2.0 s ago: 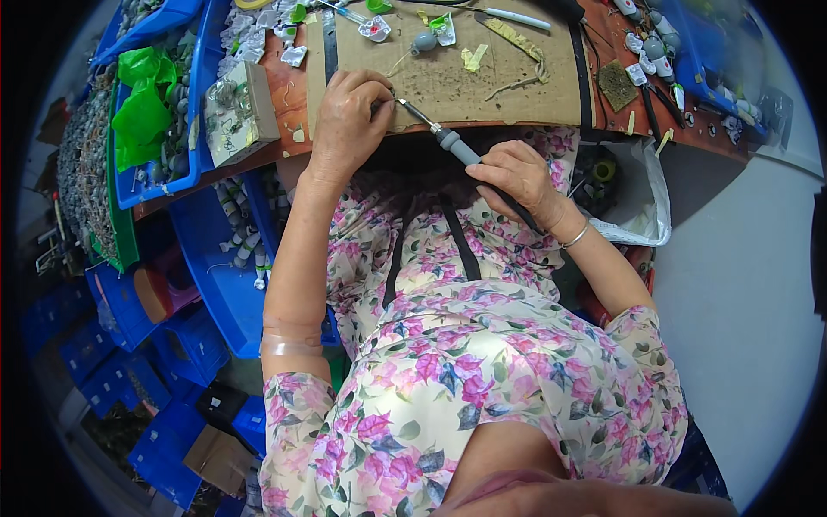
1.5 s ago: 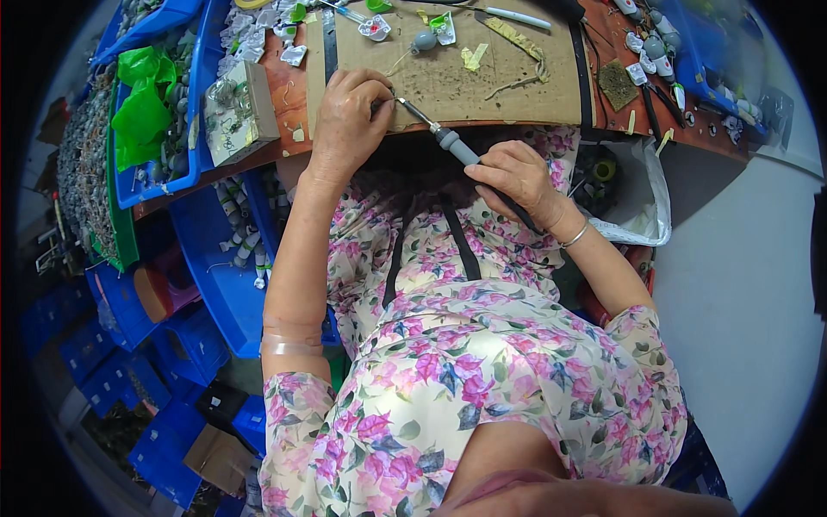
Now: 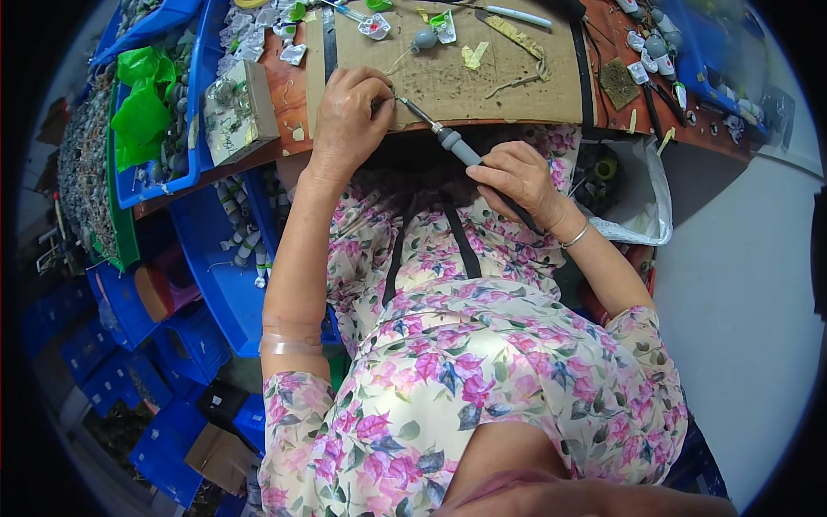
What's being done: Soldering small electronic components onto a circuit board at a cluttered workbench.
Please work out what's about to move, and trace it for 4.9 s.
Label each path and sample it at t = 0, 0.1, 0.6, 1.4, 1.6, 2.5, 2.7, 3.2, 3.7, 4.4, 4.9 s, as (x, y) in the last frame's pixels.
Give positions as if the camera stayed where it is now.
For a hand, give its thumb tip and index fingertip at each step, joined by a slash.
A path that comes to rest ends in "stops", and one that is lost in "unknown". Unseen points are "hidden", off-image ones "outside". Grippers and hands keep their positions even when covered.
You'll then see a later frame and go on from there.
soldering iron with grey and black handle: (463, 151) (463, 151) (470, 144) (507, 93) (498, 96) (455, 23) (462, 61) (467, 120) (434, 81) (409, 83) (446, 107)
right hand: (483, 181)/(469, 167) (484, 180)/(470, 168) (489, 177)/(478, 164) (512, 137)/(516, 114) (505, 140)/(508, 118) (445, 83)/(450, 71) (458, 122)/(454, 99) (478, 165)/(471, 142) (442, 135)/(431, 126) (424, 130)/(409, 125) (455, 164)/(442, 143)

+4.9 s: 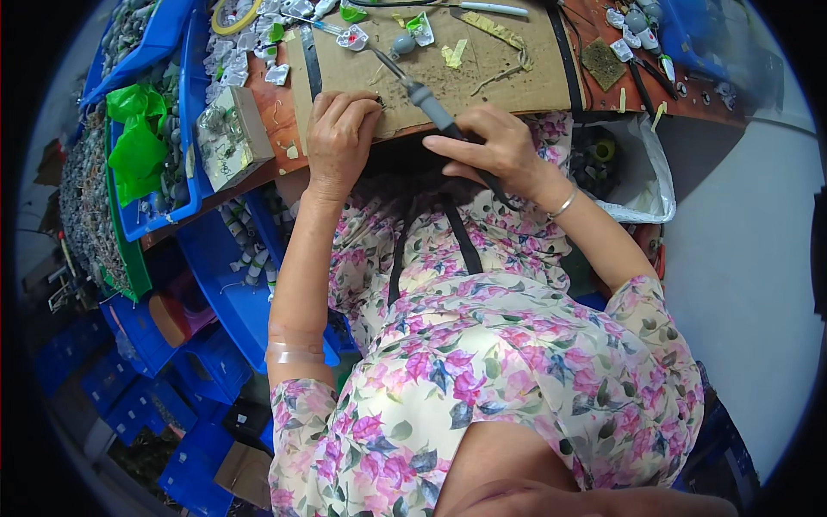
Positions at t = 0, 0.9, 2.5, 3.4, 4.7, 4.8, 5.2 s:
soldering iron with grey and black handle: (433, 110) (454, 152) stops
right hand: (448, 165)/(433, 146) (476, 185)/(462, 173) (487, 180)/(462, 172) stops

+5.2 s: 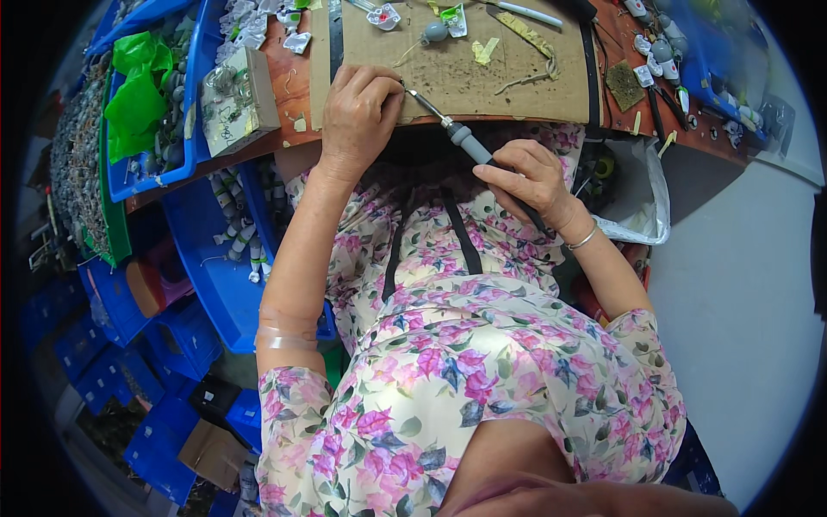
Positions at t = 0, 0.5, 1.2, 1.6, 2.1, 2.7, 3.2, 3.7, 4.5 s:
soldering iron with grey and black handle: (473, 146) (474, 140) (488, 123) (497, 124) (500, 124) outside outside (577, 11) (474, 21)
grey bulb-shaped part with wired circuit board: hidden hidden hidden hidden hidden (363, 98) (337, 69) (415, 33) (421, 40)
grey bulb-shaped part with thin wires: (435, 31) (435, 31) (435, 31) (435, 31) (435, 31) (437, 31) (474, 38) (515, 50) (406, 97)
left hand: (396, 92)/(396, 88) (393, 95)/(395, 92) (391, 92)/(391, 90) (389, 92)/(390, 89) (389, 94)/(390, 87) (378, 106)/(355, 68) (346, 82)/(340, 44) (384, 46)/(431, 38) (417, 119)/(402, 66)
right hand: (495, 179)/(478, 170) (493, 173)/(480, 163) (494, 163)/(490, 149) (501, 164)/(499, 149) (506, 164)/(502, 149) (456, 60)/(451, 49) (447, 31)/(425, 26) (509, 63)/(530, 49) (401, 89)/(429, 67)

